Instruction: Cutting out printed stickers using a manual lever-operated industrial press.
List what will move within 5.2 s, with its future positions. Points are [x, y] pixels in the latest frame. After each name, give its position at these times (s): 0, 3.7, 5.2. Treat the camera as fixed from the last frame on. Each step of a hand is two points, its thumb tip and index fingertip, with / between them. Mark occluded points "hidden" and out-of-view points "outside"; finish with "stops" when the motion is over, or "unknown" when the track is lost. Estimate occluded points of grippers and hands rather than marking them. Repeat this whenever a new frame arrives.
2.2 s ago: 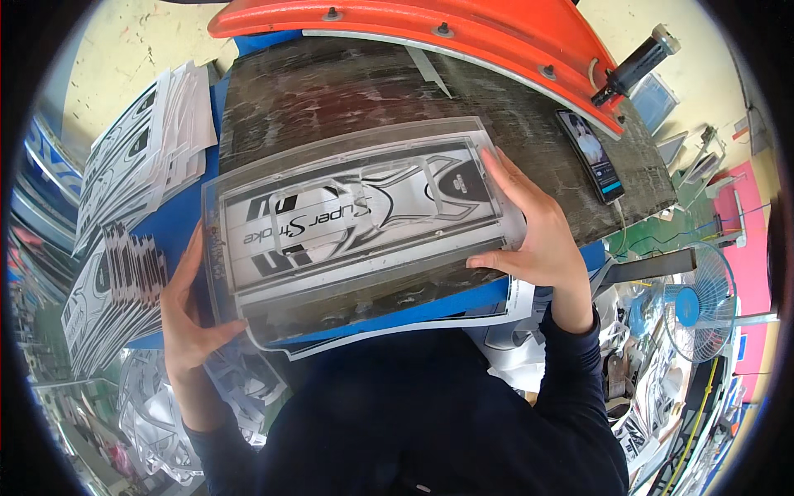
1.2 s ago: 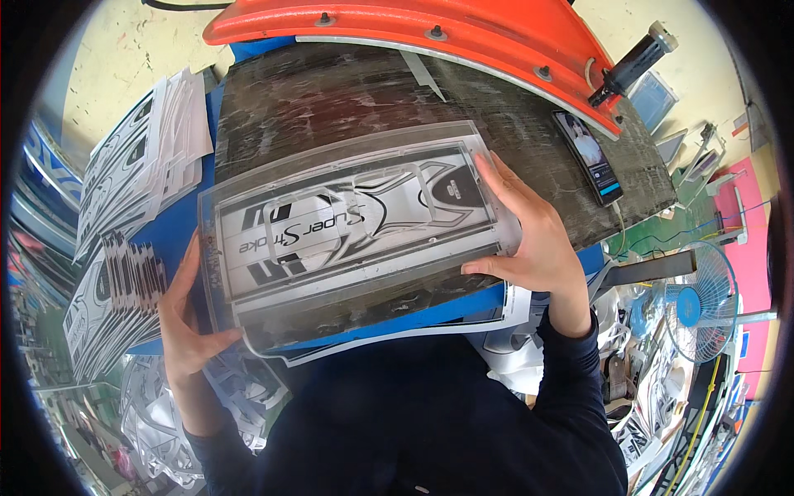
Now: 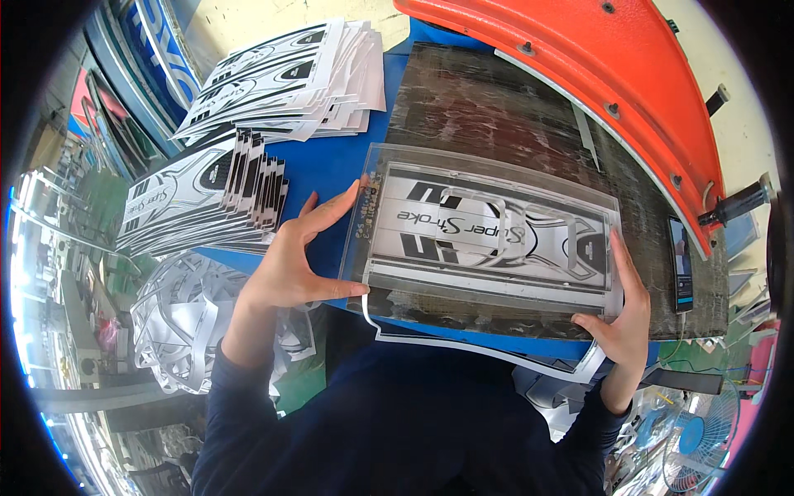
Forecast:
clear acrylic cutting die: [486, 233] [462, 217] [462, 217]
red press swing arm: [614, 81] [553, 100] [609, 48]
left hand: [361, 298]/[357, 185] [381, 311]/[318, 162] [373, 286]/[341, 179]

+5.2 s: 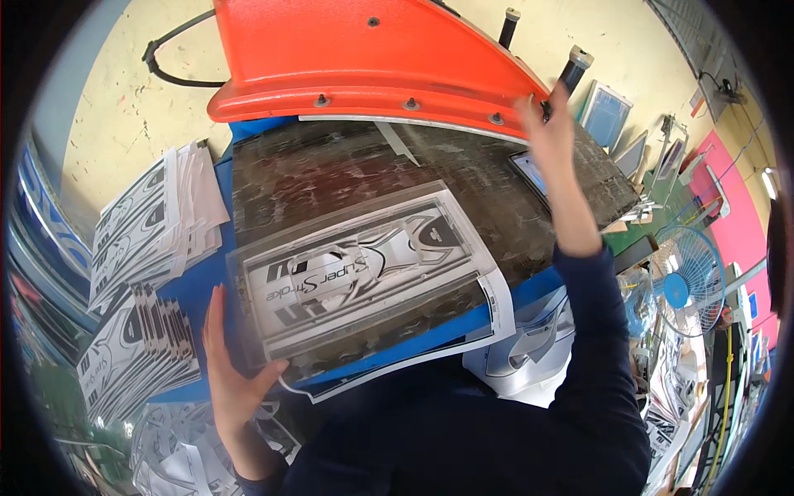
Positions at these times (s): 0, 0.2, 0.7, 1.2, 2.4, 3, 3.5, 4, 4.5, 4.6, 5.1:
clear acrylic cutting die: [354, 270] [354, 270] [361, 266] [370, 170] [518, 114] [515, 118] [515, 107] [533, 121] [532, 107] [537, 108] [533, 114]
red press swing arm: [378, 60] [348, 43] stops
printed sticker sheet: [385, 312] [385, 312] [385, 312] [385, 312] [385, 312] [385, 312] [399, 274] [415, 265] [137, 379] [75, 410] [41, 268]
cut-out SuperStroke sticker: [357, 269] [357, 269] [357, 269] [357, 269] [362, 260] hidden [113, 342] stops
left hand: [287, 363]/[219, 292] [286, 366]/[220, 292] [292, 364]/[219, 291] [298, 344]/[242, 262] [381, 267]/[382, 253] unknown
right hand: [518, 109]/[543, 88] [403, 304]/[404, 248] [397, 320]/[400, 262] [443, 276]/[446, 226] [541, 223]/[497, 184] [564, 208]/[518, 174] [559, 201]/[518, 171] [576, 198]/[536, 171] [575, 182]/[535, 158] [580, 190]/[543, 162] [577, 201]/[533, 171]

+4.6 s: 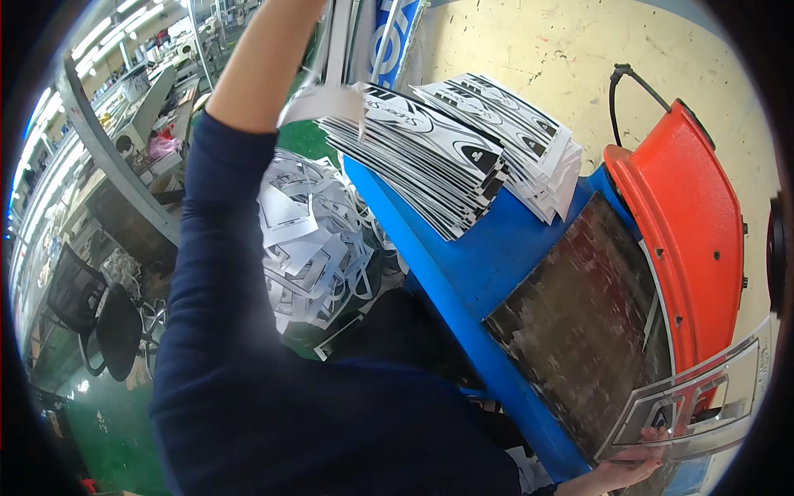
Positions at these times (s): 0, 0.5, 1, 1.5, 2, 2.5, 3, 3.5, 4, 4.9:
clear acrylic cutting die: [692, 407] [691, 405] [700, 400] [704, 396] [697, 380] [635, 331] [572, 337] [565, 335] [567, 342] [565, 352]
printed sticker sheet: [333, 81] [403, 13] hidden hidden hidden hidden hidden hidden hidden hidden
printed sticker sheet: [494, 114] [494, 114] [512, 120] [565, 102] [573, 323] [581, 330] stops
left hand: outside [406, 54]/[404, 41] [484, 143]/[494, 130] [558, 96]/[560, 92] [535, 360]/[573, 360] [558, 386]/[604, 351] [478, 331]/[531, 258] [476, 322]/[524, 258] [463, 319]/[516, 258] [464, 309]/[502, 244]
right hand: [659, 466]/[667, 432] [654, 467]/[661, 429] [630, 471]/[644, 437] [636, 460]/[648, 424] [628, 443]/[652, 424] [603, 420]/[645, 404] [553, 407]/[594, 389] [548, 405]/[588, 389] [549, 420]/[601, 382] [559, 434]/[626, 394]

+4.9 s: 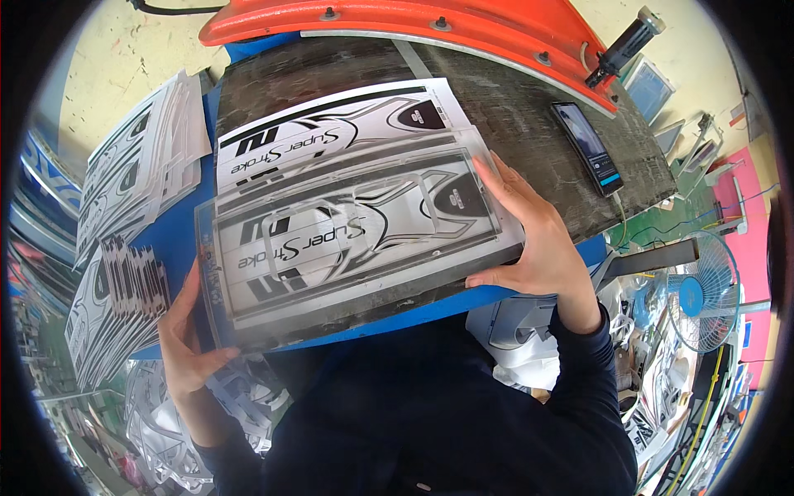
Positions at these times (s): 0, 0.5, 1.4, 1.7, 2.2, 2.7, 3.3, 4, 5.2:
clear acrylic cutting die: [350, 236] [349, 237] [337, 233] stops
red press swing arm: [434, 25] [434, 25] [434, 25] [434, 25] [434, 25] outside [387, 11] [339, 109] [260, 164]
left hand: [239, 354]/[199, 262] [240, 356]/[200, 262] [252, 353]/[210, 262] [253, 356]/[209, 262] [222, 357]/[204, 258] [163, 343]/[167, 236] [157, 345]/[111, 245] unknown
right hand: [468, 282]/[479, 162] [471, 287]/[479, 162] [482, 284]/[485, 165] [478, 284]/[484, 163] [588, 107]/[608, 64] [632, 23]/[630, 32] [654, 70]/[644, 75] [639, 49]/[696, 34] [635, 79]/[688, 66]

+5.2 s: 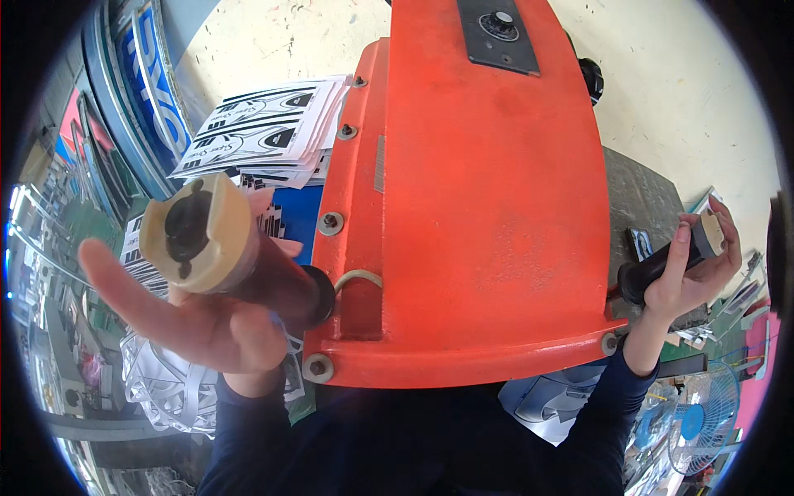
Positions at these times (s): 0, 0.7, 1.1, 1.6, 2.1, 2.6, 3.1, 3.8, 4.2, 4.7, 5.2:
clear acrylic cutting die: [460, 274] [460, 274] [460, 274] [460, 274] [455, 268] [462, 252] [572, 178] [659, 227] [663, 229] [654, 206] [629, 201]
red press swing arm: [484, 205] [554, 166] [557, 124] [552, 96] [564, 117] stops
cut-out SuperStroke sticker: hidden [470, 276] [470, 276] [470, 276] [470, 276] [470, 276] [470, 276] [475, 280] [473, 279] [272, 147] [179, 221]
left hand: [260, 298]/[117, 213] [371, 341]/[318, 216] [361, 337]/[333, 231] [350, 325]/[335, 234] [344, 321]/[327, 218] [265, 284]/[331, 188] [421, 282]/[435, 249] [465, 317]/[485, 261] [476, 305]/[499, 289] [236, 157]/[221, 127] [166, 262]/[167, 226]
right hand: [688, 223]/[724, 216] [710, 210]/[728, 207] [722, 224]/[705, 213] [704, 165]/[699, 171] [510, 345]/[532, 280] [494, 338]/[524, 289] [577, 315]/[587, 262] [638, 318]/[614, 265] [643, 319]/[618, 265] [646, 316]/[617, 264] [652, 314]/[623, 265]

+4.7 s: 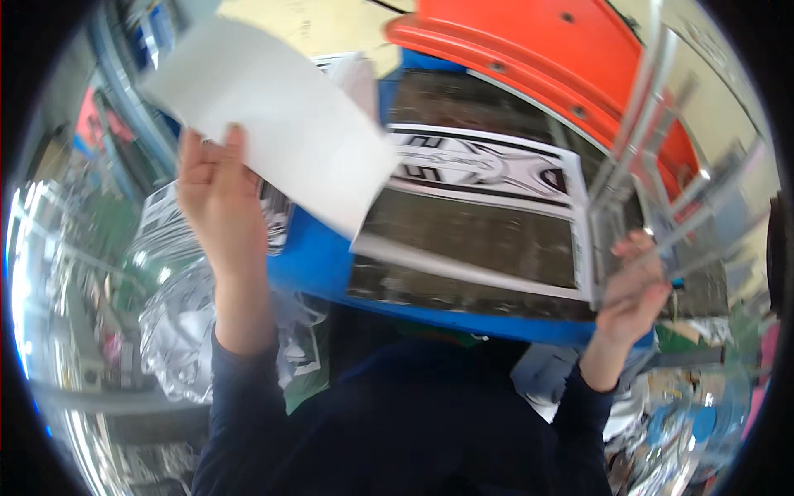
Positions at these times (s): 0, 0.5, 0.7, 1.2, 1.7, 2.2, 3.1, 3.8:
clear acrylic cutting die: [670, 174] [645, 170] [648, 170] [652, 115] [505, 170] [479, 203] [479, 208] [470, 224]
printed sticker sheet: [478, 205] [478, 205] [478, 205] [482, 237] [477, 255] stops
cut-out SuperStroke sticker: [273, 118] [189, 197] stops
left hand: [235, 126]/[222, 101] [178, 234]/[178, 200] [272, 214]/[269, 175] [445, 284]/[453, 226] [392, 257]/[401, 190] [372, 258]/[356, 168] unknown
right hand: [663, 292]/[633, 235] [670, 292]/[640, 237] [668, 289]/[642, 236] [643, 281]/[659, 225] [547, 258]/[568, 211] [506, 273]/[531, 226] [505, 278]/[528, 229] [555, 291]/[597, 197]

